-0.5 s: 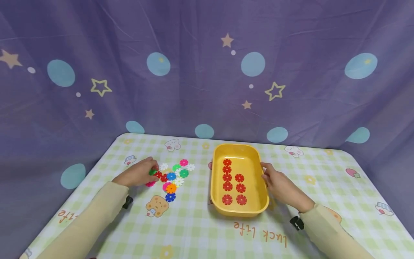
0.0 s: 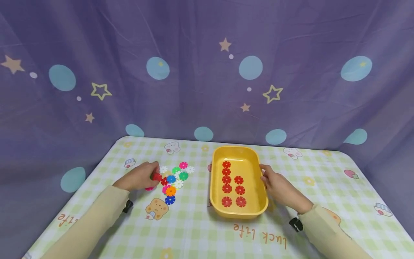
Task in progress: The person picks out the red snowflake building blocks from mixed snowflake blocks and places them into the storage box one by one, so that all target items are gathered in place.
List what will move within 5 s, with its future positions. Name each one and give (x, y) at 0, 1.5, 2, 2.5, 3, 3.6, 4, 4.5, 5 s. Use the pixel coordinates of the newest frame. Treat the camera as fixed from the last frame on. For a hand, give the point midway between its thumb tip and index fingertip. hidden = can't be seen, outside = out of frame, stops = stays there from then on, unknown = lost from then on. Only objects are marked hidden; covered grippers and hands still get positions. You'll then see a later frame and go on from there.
red snowflake block: (157, 177) (218, 164) (237, 164) (237, 170) stops
left hand: (153, 179) (216, 167) (233, 166) (234, 172) (222, 159) (161, 183) (165, 183) (162, 180) (159, 181)

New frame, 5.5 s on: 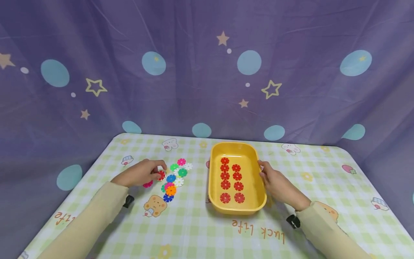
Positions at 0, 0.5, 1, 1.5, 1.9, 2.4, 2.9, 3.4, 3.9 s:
red snowflake block: (161, 176) (160, 174) (163, 174) (163, 176) (164, 174) (201, 163) (233, 162) stops
left hand: (159, 176) (157, 175) (161, 171) (163, 180) (164, 178) (200, 166) (231, 164) (231, 161) (234, 159)

